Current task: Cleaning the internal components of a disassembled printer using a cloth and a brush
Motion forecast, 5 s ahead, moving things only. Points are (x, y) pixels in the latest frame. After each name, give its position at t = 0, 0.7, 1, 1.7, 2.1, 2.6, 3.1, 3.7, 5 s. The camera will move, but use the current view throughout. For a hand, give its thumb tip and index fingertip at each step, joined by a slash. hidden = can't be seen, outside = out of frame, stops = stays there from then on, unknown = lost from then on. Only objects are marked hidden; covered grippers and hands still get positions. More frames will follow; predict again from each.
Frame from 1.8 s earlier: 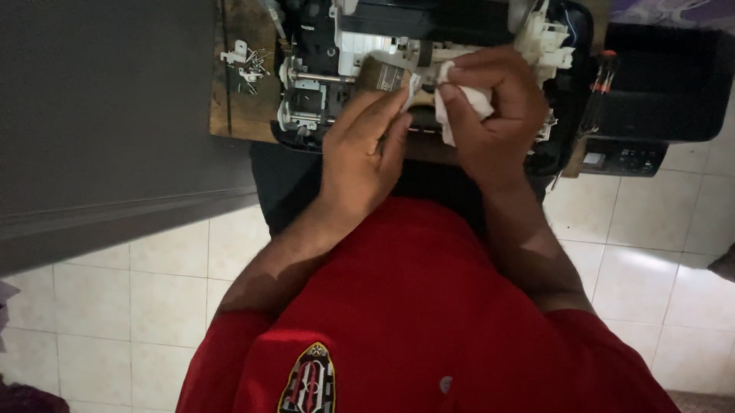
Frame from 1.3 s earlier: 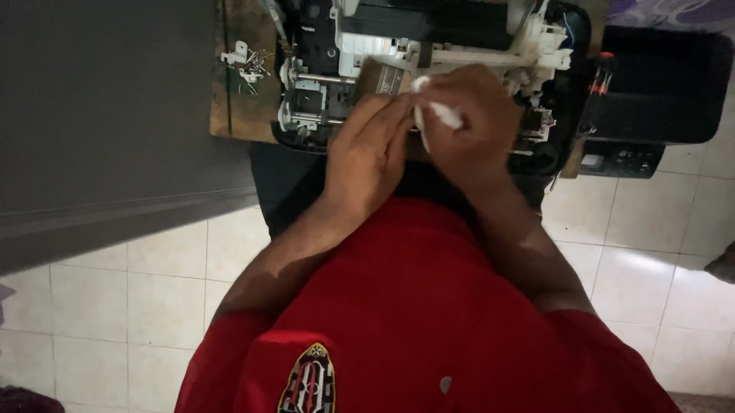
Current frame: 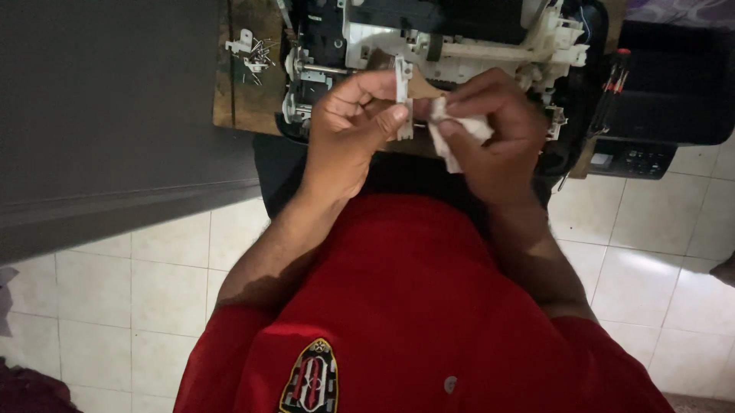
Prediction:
white cleaning tissue: (458, 130) (430, 144) (430, 136) (410, 119) (408, 109) (402, 108) (401, 117) (414, 136) (451, 123)
small white plastic printer part: (403, 98) (405, 98) (404, 95) (395, 90) (392, 87) (390, 85) (395, 88) (399, 94) (385, 80)
left hand: (408, 108)/(406, 83) (407, 115)/(398, 83) (406, 110)/(400, 80) (399, 102)/(398, 81) (396, 97)/(396, 73) (395, 96)/(395, 72) (399, 97)/(402, 77) (402, 105)/(410, 85) (385, 87)/(393, 65)
right hand: (438, 114)/(455, 111) (413, 129)/(412, 131) (417, 130)/(417, 131) (408, 128)/(404, 129) (417, 118)/(412, 118) (421, 119)/(405, 120) (408, 120)/(416, 132) (406, 130)/(411, 135) (446, 114)/(447, 106)

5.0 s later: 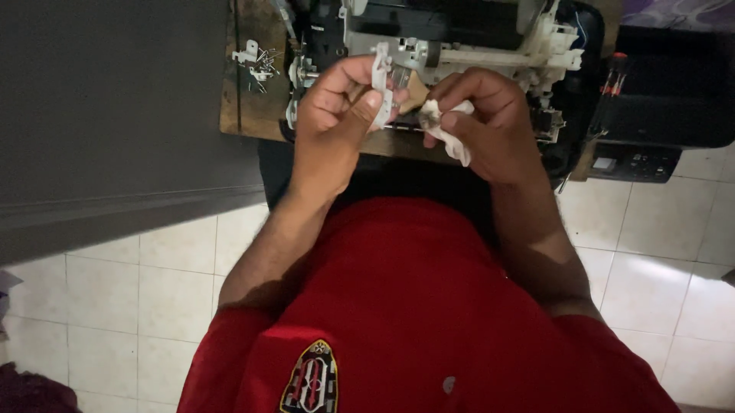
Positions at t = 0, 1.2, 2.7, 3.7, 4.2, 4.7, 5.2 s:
white cleaning tissue: (447, 126) (428, 119) (435, 124) (453, 128) (454, 114) (493, 113) (583, 146)
small white plastic printer part: (381, 86) (382, 126) (366, 115) (369, 111) (383, 90) (363, 91) (364, 48)
left hand: (382, 92)/(389, 72) (421, 139)/(415, 111) (407, 134)/(410, 111) (412, 126)/(409, 100) (379, 102)/(399, 93) (366, 92)/(369, 78) (352, 59)/(362, 31)
right hand: (441, 118)/(443, 110) (445, 106)/(457, 103) (447, 115)/(458, 119) (463, 143)/(444, 100) (457, 107)/(469, 103) (510, 111)/(523, 107) (607, 131)/(617, 125)

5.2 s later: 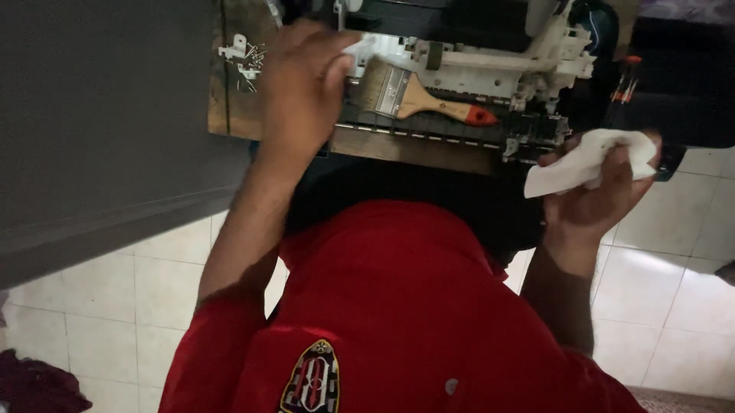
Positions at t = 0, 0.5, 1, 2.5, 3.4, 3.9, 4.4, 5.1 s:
white cleaning tissue: (590, 161) (648, 171) (525, 181) (475, 185) (524, 116) (546, 114) (525, 121) (524, 125)
small white plastic printer part: (359, 48) (372, 48) (384, 48) stops
left hand: (346, 63)/(357, 34) (393, 36)/(404, 11) (478, 184)/(488, 133) (448, 172)/(468, 157) (443, 133)/(457, 111) (439, 134)/(455, 112) (440, 137)/(455, 113) (440, 130)/(455, 112)
right hand: (617, 147)/(628, 139) (664, 165)/(675, 180) (533, 181)/(546, 171) (470, 193)/(485, 175) (534, 120)/(521, 104) (549, 117)/(547, 104) (530, 133)/(517, 110) (530, 139)/(521, 117)

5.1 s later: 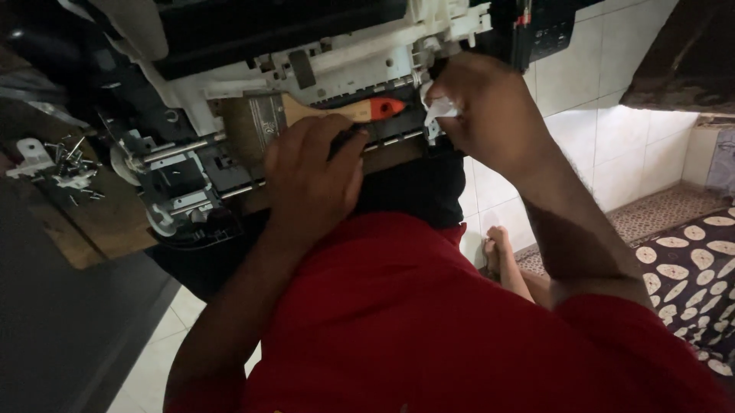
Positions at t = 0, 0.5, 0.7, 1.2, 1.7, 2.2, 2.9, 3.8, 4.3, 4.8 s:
white cleaning tissue: (438, 107) (436, 108) (435, 110) (515, 92) (519, 97) (454, 99) (438, 117) (437, 114) (483, 92) (509, 93)
right hand: (450, 118)/(432, 102) (450, 120)/(430, 104) (447, 123)/(431, 106) (511, 80)/(523, 69) (523, 87)/(531, 75) (474, 111)/(443, 97) (461, 116)/(426, 100) (452, 123)/(429, 104) (485, 92)/(477, 84) (515, 85)/(520, 74)

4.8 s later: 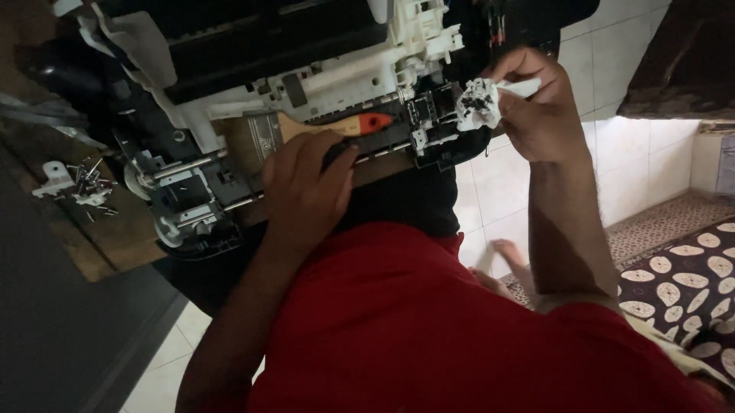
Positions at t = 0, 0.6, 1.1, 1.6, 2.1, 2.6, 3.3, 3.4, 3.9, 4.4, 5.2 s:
white cleaning tissue: (485, 102) (492, 86) (454, 101) (480, 90) (453, 113) (470, 99) (472, 94) (466, 101) (445, 107) (444, 110) (427, 107)
right hand: (489, 94)/(493, 84) (500, 80)/(497, 89) (474, 113)/(444, 99) (470, 87)/(473, 87) (462, 114)/(439, 101) (461, 95)/(460, 96) (468, 92)/(468, 94) (480, 110)/(464, 104) (467, 124)/(439, 83) (464, 121)/(442, 85) (447, 124)/(421, 66)

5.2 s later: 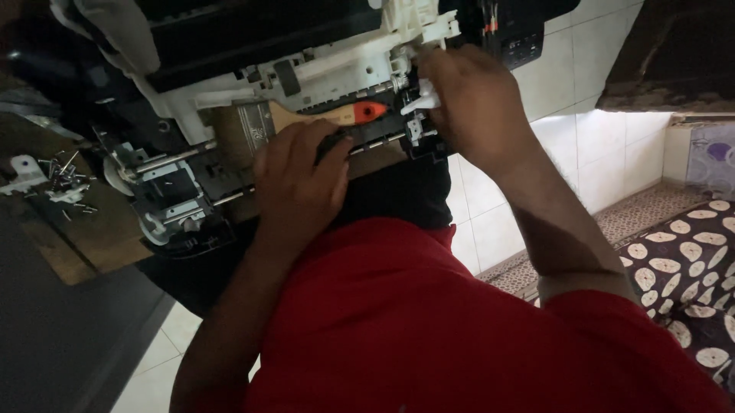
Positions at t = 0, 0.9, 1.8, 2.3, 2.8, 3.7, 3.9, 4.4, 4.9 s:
white cleaning tissue: (423, 98) (425, 102) (504, 87) (514, 68) (498, 77) (453, 124) (428, 141) (422, 158) (455, 128)
left hand: (340, 155)/(347, 139) (340, 161)/(347, 138) (339, 158)/(346, 137) (339, 157)/(346, 136) (339, 157)/(344, 137) (356, 168)/(357, 145) (409, 192)/(382, 120) (375, 190)/(386, 139) (345, 185)/(353, 153)
right hand: (443, 115)/(417, 55) (444, 117)/(414, 67) (515, 77)/(513, 63) (516, 47)/(536, 42) (480, 104)/(500, 62) (467, 115)/(466, 108) (449, 137)/(453, 114) (453, 117)/(453, 121) (535, 57)/(528, 56)

